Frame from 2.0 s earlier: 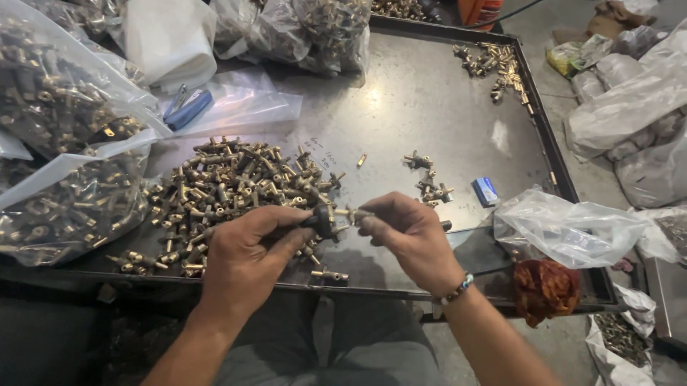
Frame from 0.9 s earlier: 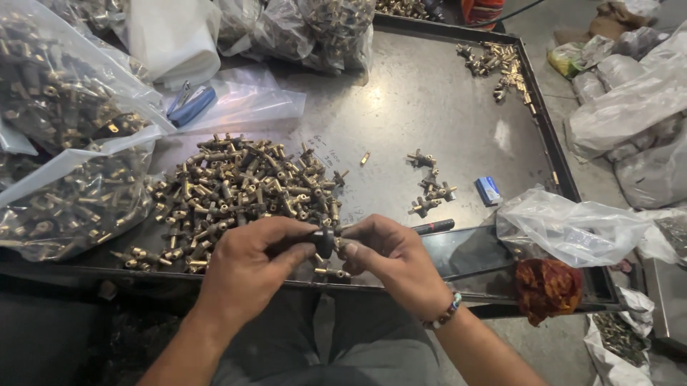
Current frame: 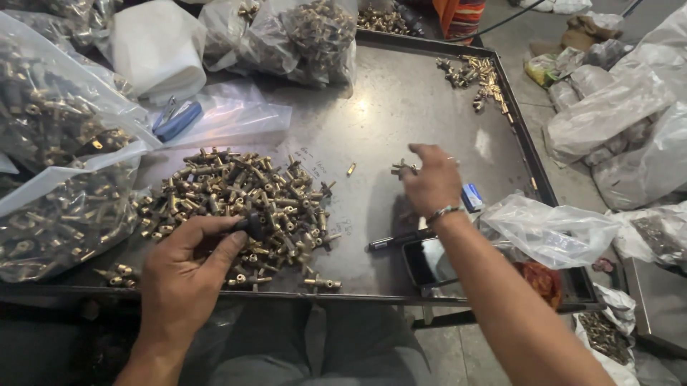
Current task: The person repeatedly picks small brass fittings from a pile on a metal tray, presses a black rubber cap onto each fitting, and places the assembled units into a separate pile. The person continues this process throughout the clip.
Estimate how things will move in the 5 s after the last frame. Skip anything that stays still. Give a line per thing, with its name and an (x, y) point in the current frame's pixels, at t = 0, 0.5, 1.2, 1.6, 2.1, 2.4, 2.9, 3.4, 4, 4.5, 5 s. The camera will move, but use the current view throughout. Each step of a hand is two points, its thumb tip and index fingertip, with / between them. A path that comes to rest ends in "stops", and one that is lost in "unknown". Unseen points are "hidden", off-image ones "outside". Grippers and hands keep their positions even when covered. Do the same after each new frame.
black round cap: (255, 226) (286, 245) (310, 243) (302, 257) (302, 244) (261, 224) (294, 243) (316, 243) (314, 255) (318, 259) (273, 229)
small brass fitting: (405, 168) (382, 181) (329, 244) (315, 258) (327, 243) hidden hidden hidden hidden hidden hidden
small brass fitting: (408, 216) (408, 216) (408, 216) (408, 216) (408, 216) (407, 209) (406, 200) (339, 239) (326, 255) (331, 250) hidden
left hand: (240, 238)/(238, 222) (272, 253)/(269, 237) (299, 255)/(297, 235) (287, 259)/(293, 250) (283, 262)/(282, 243) (251, 242)/(245, 225) (277, 256)/(274, 236) (302, 258)/(302, 236) (297, 264)/(301, 247) (301, 269)/(300, 251) (262, 245)/(255, 226)
right hand: (401, 170)/(407, 149) (381, 183)/(390, 172) (347, 234)/(335, 241) (328, 260)/(321, 253) (340, 232)/(335, 254) (343, 213)/(338, 181) (404, 208)/(404, 201) (357, 241)/(345, 239) (335, 257)/(326, 251) (336, 241)/(337, 268) (340, 201)/(335, 168)

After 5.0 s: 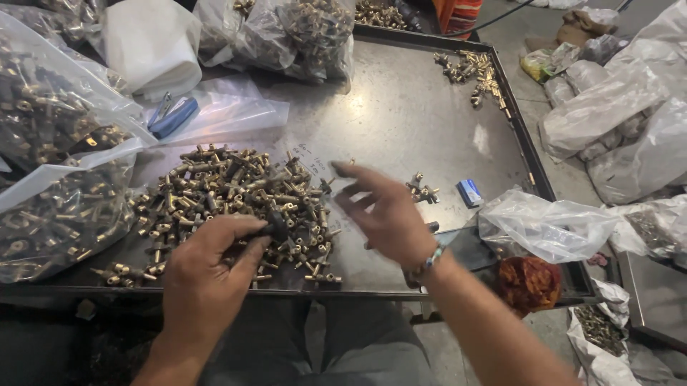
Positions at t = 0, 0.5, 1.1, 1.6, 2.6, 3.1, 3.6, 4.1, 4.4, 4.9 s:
black round cap: (276, 226) (300, 240) (321, 237) (334, 249) (290, 229) (337, 240) (328, 236) (298, 251) stops
small brass fitting: (415, 183) (400, 191) (346, 239) (348, 247) hidden hidden hidden hidden hidden hidden
small brass fitting: (426, 195) (426, 195) (426, 195) (426, 195) (406, 201) (398, 203) (354, 231) (330, 249) (318, 249) (326, 242)
left hand: (265, 242)/(259, 223) (285, 252)/(281, 235) (306, 251)/(306, 231) (316, 262)/(317, 242) (278, 243)/(273, 224) (323, 253)/(321, 235) (313, 251)/(312, 231) (282, 261)/(287, 247) (278, 262)/(279, 248) (285, 262)/(282, 245)
right hand: (342, 198)/(337, 165) (406, 188)/(406, 184) (353, 237)/(344, 240) (350, 243)/(342, 249) (374, 210)/(370, 181) (399, 203)/(396, 201) (355, 229)/(350, 226) (333, 261)/(330, 246) (321, 248)/(318, 242) (333, 232)/(328, 234)

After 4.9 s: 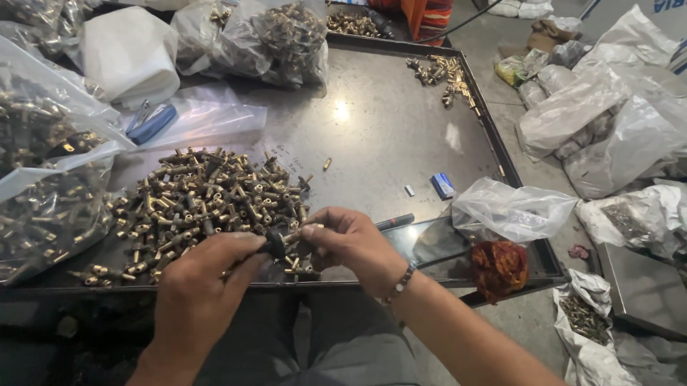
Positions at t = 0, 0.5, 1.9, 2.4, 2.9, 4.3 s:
black round cap: (275, 244) (296, 238) (382, 234) (382, 235) (382, 235) (268, 235)
black smartphone: (427, 242) (427, 242) (418, 258) (420, 259) (421, 262) (427, 268)
left hand: (262, 257)/(258, 240) (283, 252)/(280, 235) (376, 241)/(370, 231) (376, 241)/(369, 232) (377, 242)/(369, 233) (254, 244)/(247, 230)
right hand: (310, 228)/(306, 231) (335, 229)/(332, 198) (396, 240)/(415, 231) (396, 234)/(421, 238) (400, 228)/(419, 225) (263, 267)/(276, 202)

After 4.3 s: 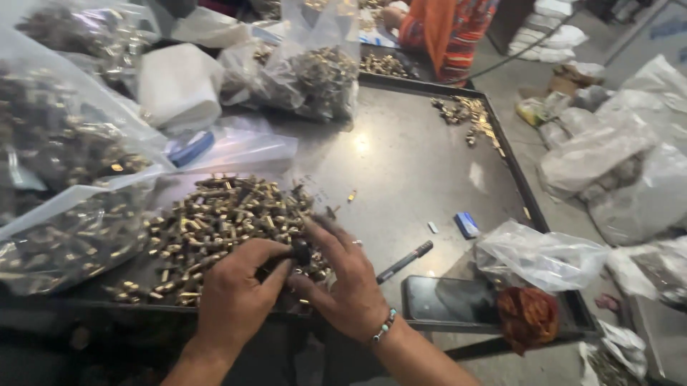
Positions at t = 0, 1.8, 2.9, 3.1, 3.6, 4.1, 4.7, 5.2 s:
black round cap: (301, 252) (463, 239) stops
empty clear plastic bag: (242, 150) (253, 146) (348, 254) (413, 266) (435, 249) (403, 265) (433, 245) (392, 261)
left hand: (284, 260)/(278, 246) (246, 164)/(241, 141) (327, 223)/(316, 188) (382, 265)/(376, 224) (429, 305)/(406, 254) (396, 279)/(371, 226) (408, 258)/(420, 234) (323, 286)/(334, 246)
right hand: (290, 283)/(308, 221) (279, 303)/(277, 296) (394, 258)/(379, 260) (418, 255)/(432, 269) (439, 248)/(436, 257) (426, 260)/(421, 243) (406, 301)/(414, 271) (418, 274)/(418, 271)

